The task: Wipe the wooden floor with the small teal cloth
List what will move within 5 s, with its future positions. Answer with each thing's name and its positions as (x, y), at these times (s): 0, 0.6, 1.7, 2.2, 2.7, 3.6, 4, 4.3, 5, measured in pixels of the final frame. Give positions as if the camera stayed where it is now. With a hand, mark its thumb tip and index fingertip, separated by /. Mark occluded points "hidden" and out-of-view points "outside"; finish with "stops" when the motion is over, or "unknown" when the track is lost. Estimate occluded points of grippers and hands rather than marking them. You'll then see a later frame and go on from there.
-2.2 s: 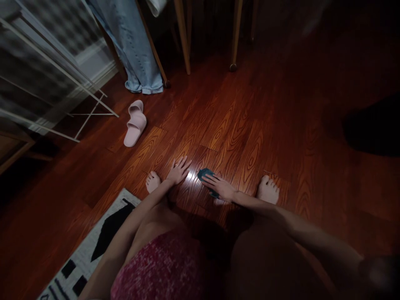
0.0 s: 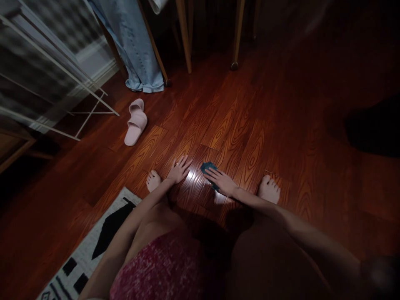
small teal cloth: (211, 174) (210, 178) (218, 161) (207, 165) (203, 171) (188, 163) (187, 161) (187, 156) (187, 160)
left hand: (189, 170)/(192, 160) (189, 170)/(192, 161) (189, 170)/(192, 160) (197, 177)/(200, 162) (196, 177)/(200, 164) (189, 177)/(194, 159) (189, 177)/(193, 161) (188, 166)/(194, 155) (189, 171)/(192, 156)
right hand: (211, 185)/(202, 175) (212, 189)/(202, 180) (213, 172)/(211, 159) (198, 175)/(199, 164) (209, 175)/(203, 167) (215, 175)/(210, 166) (215, 175)/(209, 166) (215, 168)/(211, 158) (215, 166)/(212, 156)

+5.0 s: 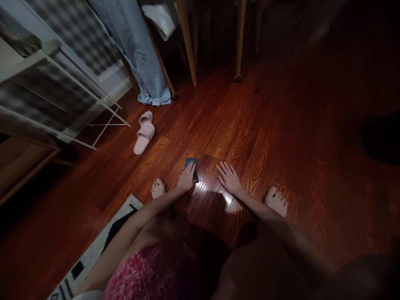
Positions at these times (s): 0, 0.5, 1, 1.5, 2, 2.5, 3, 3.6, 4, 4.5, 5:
small teal cloth: (191, 169) (207, 172) (206, 174) (201, 174) (198, 173) (167, 164) (203, 173) (182, 168) (197, 171) (184, 169) (204, 177)
left hand: (192, 179)/(196, 165) (202, 182)/(212, 174) (201, 184)/(211, 176) (200, 184)/(207, 175) (197, 184)/(204, 175) (170, 171)/(170, 160) (198, 186)/(208, 175) (189, 177)/(187, 166) (197, 183)/(202, 173) (192, 177)/(188, 166) (202, 181)/(203, 168)
right hand: (218, 176)/(216, 166) (221, 177)/(217, 167) (224, 178)/(221, 167) (224, 178)/(222, 167) (224, 179)/(222, 167) (225, 179)/(222, 168) (225, 179)/(222, 168) (225, 179)/(222, 168) (225, 179)/(222, 168) (225, 179)/(222, 168) (212, 194)/(204, 184)

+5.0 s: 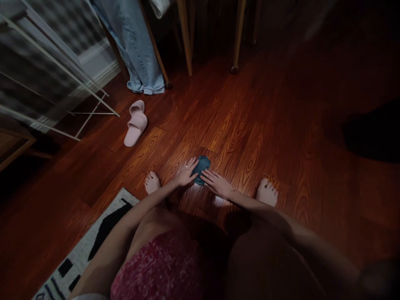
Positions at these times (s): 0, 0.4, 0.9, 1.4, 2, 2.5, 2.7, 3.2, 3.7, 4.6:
small teal cloth: (201, 169) (210, 162) (226, 154) (212, 175) (211, 172) (222, 160) (208, 178) (210, 178) (209, 175) (226, 170)
left hand: (198, 173)/(199, 161) (186, 170)/(187, 161) stops
right hand: (208, 186)/(200, 176) (212, 175)/(211, 168) (219, 166)/(221, 154) (206, 191)/(205, 175) (213, 186)/(204, 171) (221, 171)/(216, 156) (212, 192)/(200, 178) (213, 192)/(202, 177) (212, 187)/(203, 174) (221, 180)/(219, 165)

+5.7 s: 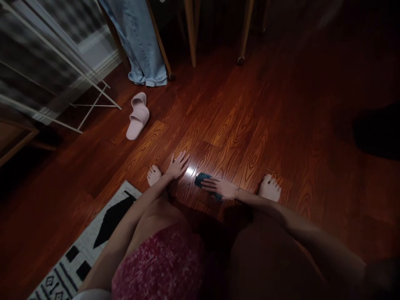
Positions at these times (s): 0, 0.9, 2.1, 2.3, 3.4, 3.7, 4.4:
small teal cloth: (208, 185) (215, 171) (222, 171) (211, 177) (221, 162) (223, 168) (219, 171)
right hand: (212, 196)/(200, 189) (217, 184)/(207, 170) (223, 185)/(214, 170) (219, 191)/(204, 181) (222, 175)/(213, 160) (221, 181)/(215, 165) (219, 185)/(211, 169)

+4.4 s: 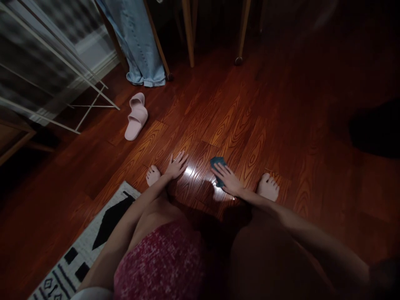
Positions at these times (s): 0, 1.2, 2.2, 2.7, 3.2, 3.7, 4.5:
small teal cloth: (218, 170) (217, 167) (228, 167) (227, 160) (213, 171) (221, 172) (224, 173)
right hand: (219, 185)/(210, 169) (221, 180)/(210, 167) (226, 179)/(219, 163) (225, 174)/(219, 157) (219, 185)/(206, 171) (225, 186)/(214, 169) (226, 186)/(216, 170)

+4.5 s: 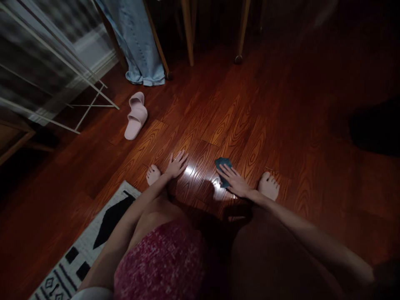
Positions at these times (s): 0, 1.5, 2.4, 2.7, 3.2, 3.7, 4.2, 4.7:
small teal cloth: (224, 172) (230, 168) (231, 166) (236, 174) (238, 157) (235, 164) (235, 157) (235, 156)
right hand: (226, 185)/(216, 169) (228, 180)/(221, 165) (231, 177)/(223, 161) (234, 185)/(228, 168) (232, 169)/(231, 151) (232, 176)/(228, 158) (230, 169)/(228, 153) (227, 167)/(228, 149)

